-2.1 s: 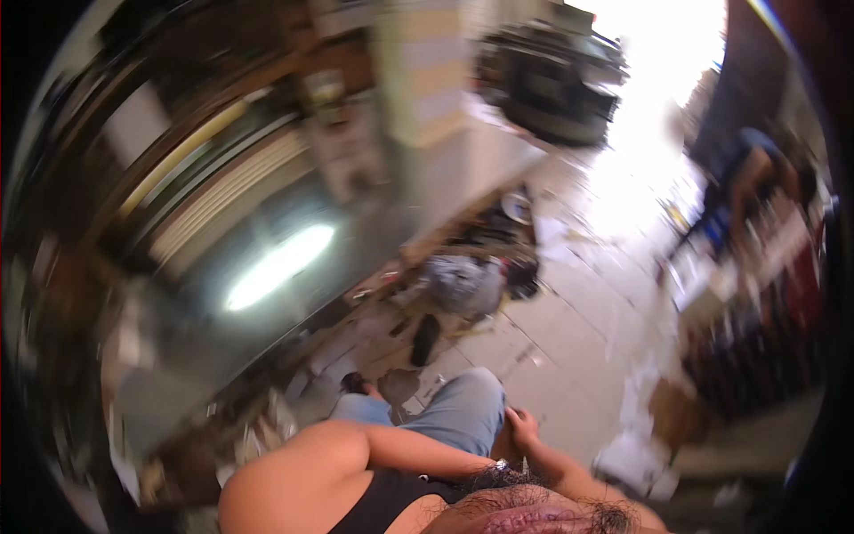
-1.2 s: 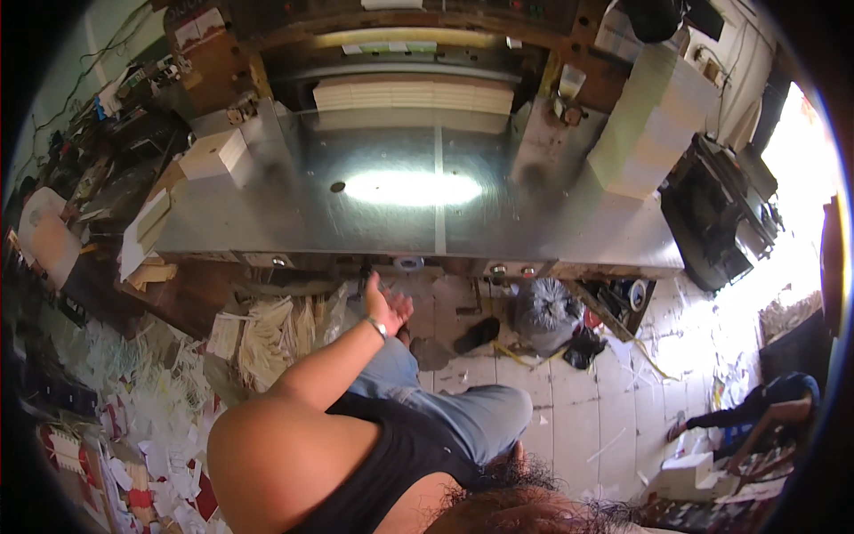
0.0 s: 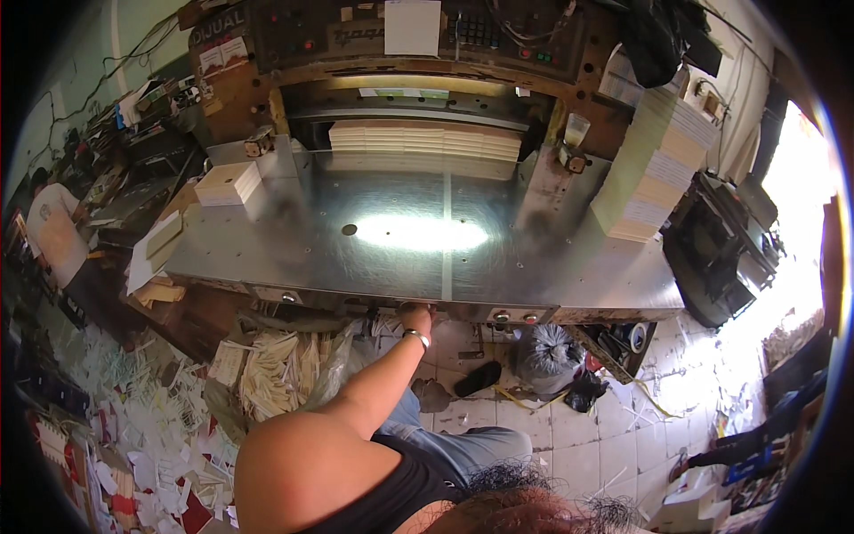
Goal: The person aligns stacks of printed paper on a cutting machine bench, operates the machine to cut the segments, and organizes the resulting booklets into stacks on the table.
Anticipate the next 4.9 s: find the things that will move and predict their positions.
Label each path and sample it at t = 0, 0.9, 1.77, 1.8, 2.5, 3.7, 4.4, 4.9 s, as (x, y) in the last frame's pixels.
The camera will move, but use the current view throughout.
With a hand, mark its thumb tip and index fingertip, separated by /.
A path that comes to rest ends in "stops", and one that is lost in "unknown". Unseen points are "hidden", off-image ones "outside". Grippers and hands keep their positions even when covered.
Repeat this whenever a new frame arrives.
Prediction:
round adjustment knob: (415, 307) (412, 306) (401, 306) (403, 306) (396, 295) (390, 295) stops
left hand: (423, 291)/(424, 295) (409, 288)/(413, 294) (423, 298)/(405, 287) (421, 300)/(406, 289) (393, 277)/(394, 292) (379, 395)/(374, 380) (396, 386)/(380, 368) (380, 279)/(385, 283)

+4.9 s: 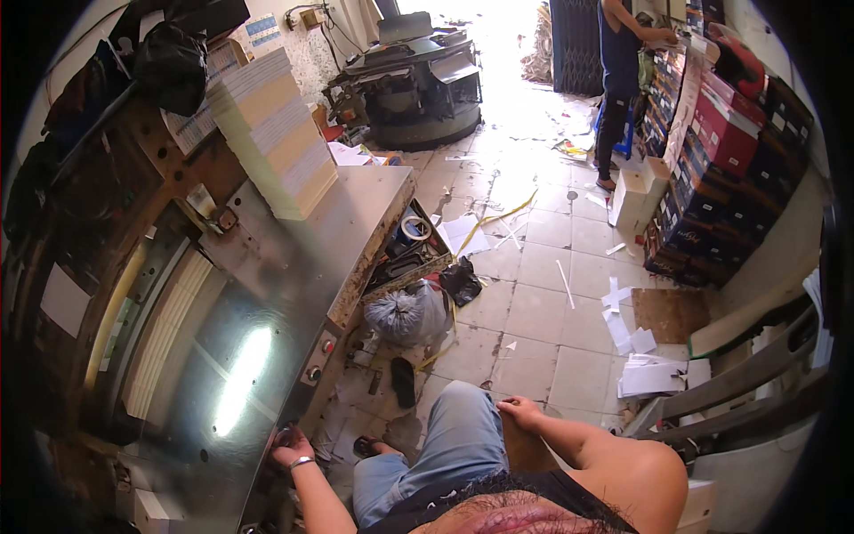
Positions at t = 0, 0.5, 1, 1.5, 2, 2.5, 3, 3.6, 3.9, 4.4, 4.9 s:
round adjustment knob: (283, 437) (289, 432) (298, 426) stops
left hand: (268, 436)/(272, 434) (273, 426)/(278, 422) (285, 417)/(287, 418) (293, 406)/(293, 410) (292, 406)/(288, 418) (283, 412)/(290, 413) (293, 401)/(286, 417) (292, 408)/(279, 431) (295, 407)/(278, 430) (297, 407)/(278, 430) (304, 405)/(283, 427)
right hand: (498, 402)/(503, 400) (505, 403)/(509, 401) (511, 395)/(511, 397) (520, 385)/(520, 390) (518, 385)/(517, 390) (517, 387)/(516, 392) (518, 386)/(517, 390) (515, 388)/(515, 392) (516, 388)/(515, 392) (517, 387)/(515, 390) (514, 396)/(514, 398)

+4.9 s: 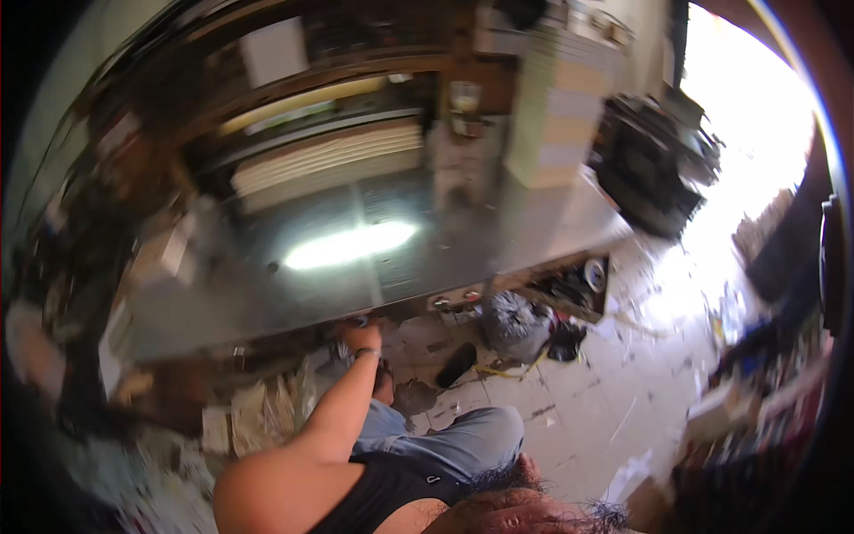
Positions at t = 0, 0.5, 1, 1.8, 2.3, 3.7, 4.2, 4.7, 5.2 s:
round adjustment knob: (358, 320) (334, 318) (335, 316) (339, 318) (337, 317) (333, 317) (340, 325) (350, 323) hidden
left hand: (373, 312)/(338, 311) (346, 308)/(323, 311) (356, 303)/(324, 313) (328, 304)/(334, 311) (342, 309)/(342, 311) (341, 305)/(326, 310) (356, 321)/(341, 313) (329, 348)/(321, 340) (242, 230)/(232, 229)
right hand: (520, 453)/(516, 454) (513, 450)/(513, 450) (506, 448)/(509, 450) (507, 450)/(508, 453) (509, 448)/(509, 451) (509, 450)/(510, 450) (510, 454)/(511, 454) (525, 448)/(519, 450) (541, 372)/(566, 356)

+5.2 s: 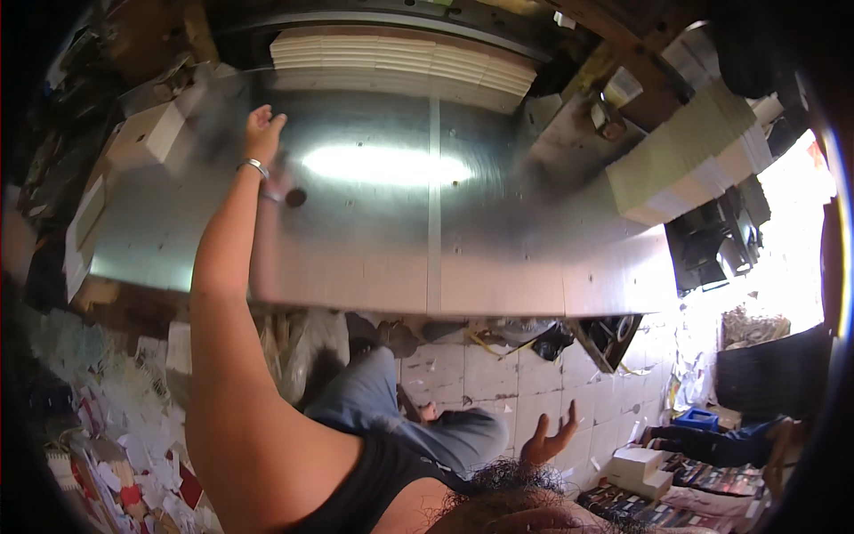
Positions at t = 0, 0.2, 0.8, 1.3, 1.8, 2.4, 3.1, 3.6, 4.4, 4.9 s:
row of stacked cream booklets: (407, 56) (407, 56) (409, 67) (397, 64) (384, 62) (376, 62) (393, 69) stops
left hand: (282, 110)/(269, 103) (268, 70)/(261, 72) (268, 60)/(266, 58) (268, 58)/(272, 52) (303, 55)/(298, 46) (304, 59)/(296, 49) (299, 62)/(292, 52) (287, 60)/(280, 53) (291, 61)/(281, 62) (317, 150)/(281, 120)
right hand: (549, 410)/(574, 402) (537, 310)/(568, 283) (497, 77)/(517, 91) (465, 65)/(487, 71) (400, 49)/(427, 61) (333, 65)/(377, 58) (508, 79)/(525, 93) (491, 75)/(512, 83) (485, 75)/(506, 87) (443, 116)/(486, 90)

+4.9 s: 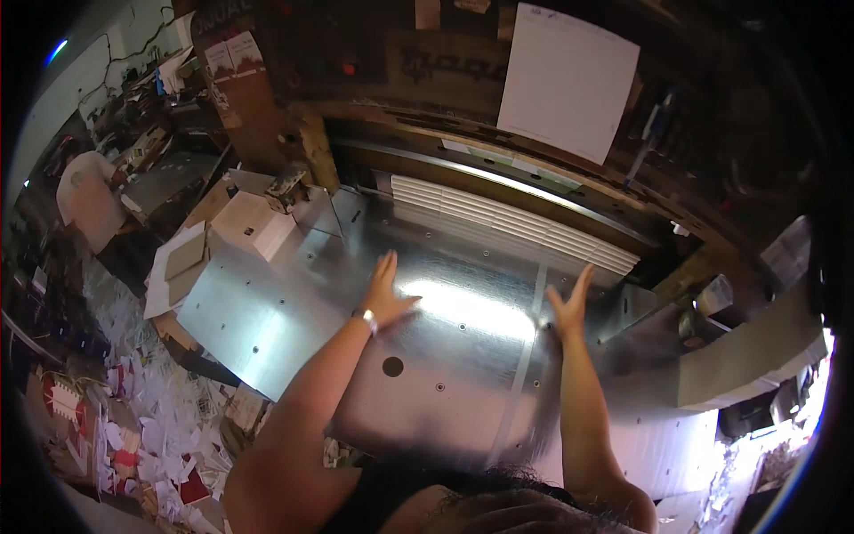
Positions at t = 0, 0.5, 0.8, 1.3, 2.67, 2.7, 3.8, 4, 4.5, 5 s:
bunch of paper offcut strips: hidden hidden hidden hidden (505, 267) (505, 267) (470, 251) (440, 249) (432, 245) (432, 326)
left hand: (421, 296)/(392, 251) (304, 423)/(298, 378) (303, 410)/(298, 372) (303, 412)/(299, 375) (301, 412)/(297, 376) (301, 412)/(297, 376) (383, 273)/(367, 246) (399, 273)/(399, 239) (419, 243)/(423, 209) (434, 349)/(435, 315)
right hand: (547, 286)/(592, 263) (505, 489)/(525, 443) (526, 496)/(543, 453) (528, 488)/(541, 454) (526, 493)/(539, 457) (527, 493)/(539, 457) (464, 351)/(481, 298) (432, 292)/(450, 236) (437, 256)/(453, 239) (503, 266)/(519, 226)

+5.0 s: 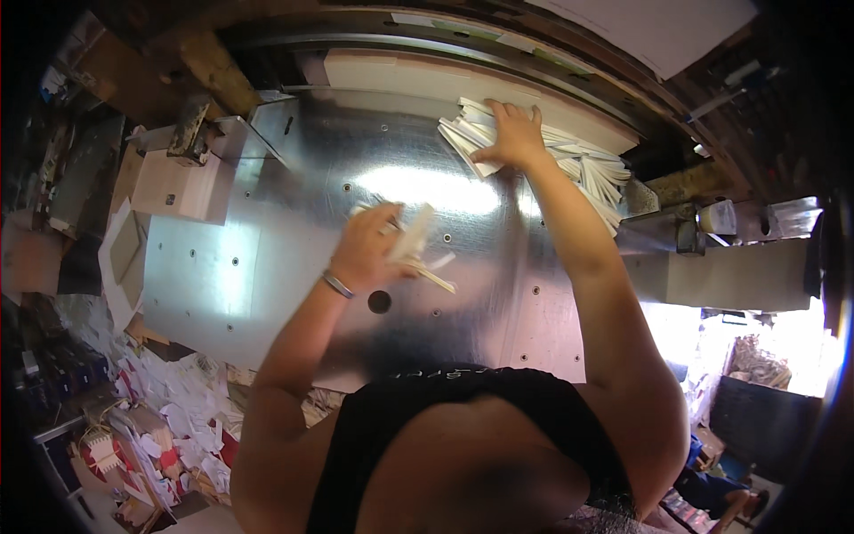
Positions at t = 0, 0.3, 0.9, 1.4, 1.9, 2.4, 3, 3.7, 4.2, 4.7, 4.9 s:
bunch of paper offcut strips: (408, 243) (446, 231) (484, 250) (484, 247) (484, 247) (477, 263) (445, 256) (282, 398) (311, 388) hidden hidden
left hand: (417, 269)/(409, 228) (448, 262)/(441, 174) (471, 290)/(487, 224) (443, 317)/(424, 242) (462, 312)/(467, 248) (451, 277)/(453, 220) (381, 364)/(336, 337) (270, 393)/(279, 368) (254, 359)/(231, 371) (323, 117)/(318, 107) (315, 84)/(311, 79)
right hand: (475, 152)/(488, 102) (432, 206)/(442, 164) (527, 163)/(540, 129) (567, 234)/(579, 186) (558, 157)/(573, 137) (457, 289)/(461, 213) (458, 283)/(448, 218) (321, 431)/(260, 386) (517, 274)/(538, 237) (588, 171)/(617, 167) (596, 142)/(624, 154)

